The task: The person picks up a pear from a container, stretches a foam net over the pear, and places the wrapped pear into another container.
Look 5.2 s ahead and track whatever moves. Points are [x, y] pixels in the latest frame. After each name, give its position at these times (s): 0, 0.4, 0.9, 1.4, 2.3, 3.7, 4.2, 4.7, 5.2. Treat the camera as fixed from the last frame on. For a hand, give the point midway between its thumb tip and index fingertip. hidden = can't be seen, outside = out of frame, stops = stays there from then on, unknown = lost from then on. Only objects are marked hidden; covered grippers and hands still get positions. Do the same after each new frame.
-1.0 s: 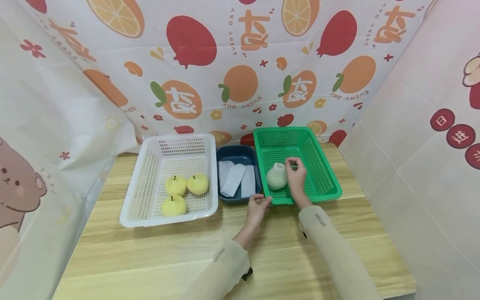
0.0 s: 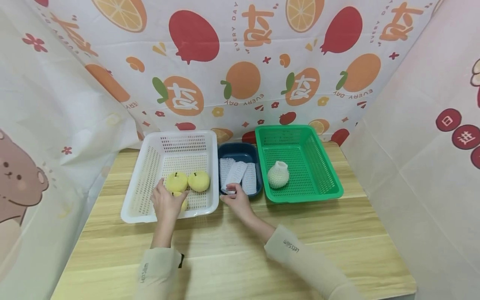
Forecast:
yellow pear: [179, 203] [179, 201] [179, 200] [179, 199] [184, 183] [239, 203] [241, 212] [242, 217] [244, 218]
left hand: [161, 186] [161, 195] [163, 201] [164, 201] [172, 183] [227, 204] [228, 213] [230, 218] [231, 219]
right hand: [210, 192] [203, 200] [203, 200] [203, 200] [203, 200] [233, 202] [234, 211] [235, 216] [236, 217]

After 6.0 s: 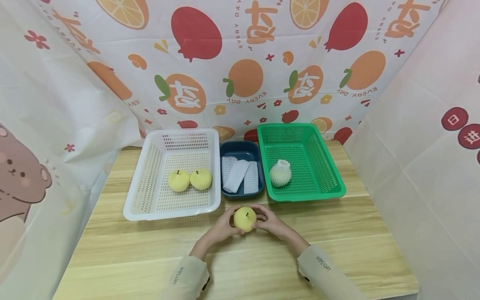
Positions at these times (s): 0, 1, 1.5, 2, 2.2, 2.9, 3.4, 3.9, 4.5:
left hand: [230, 219] [218, 202] [214, 196] stops
right hand: [238, 216] [239, 216] [239, 216] [240, 214] [240, 209] [231, 186] [228, 184] stops

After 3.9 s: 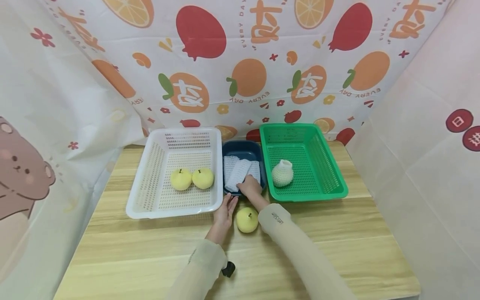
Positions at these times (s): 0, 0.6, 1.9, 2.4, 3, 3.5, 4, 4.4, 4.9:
white foam net sleeve: [239, 174] [234, 171] [240, 172] [244, 175] [245, 179] [246, 188] [242, 198] [244, 189] [242, 190]
left hand: [217, 195] [217, 194] [218, 196] [219, 198] [221, 203] [225, 202] [222, 198] [223, 197] [224, 195]
right hand: [228, 184] [228, 185] [233, 184] [236, 188] [237, 193] [235, 196] [237, 196] [237, 198] [240, 192]

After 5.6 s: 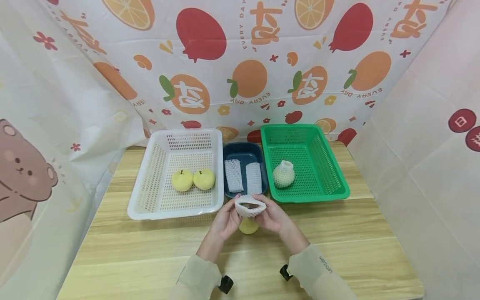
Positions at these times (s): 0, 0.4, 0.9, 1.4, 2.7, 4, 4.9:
white foam net sleeve: [250, 206] [252, 209] [250, 214] stops
left hand: [226, 196] [230, 204] [229, 208] [227, 213] [224, 217] stops
right hand: [240, 197] [244, 195] [243, 205] [242, 207] [248, 214] stops

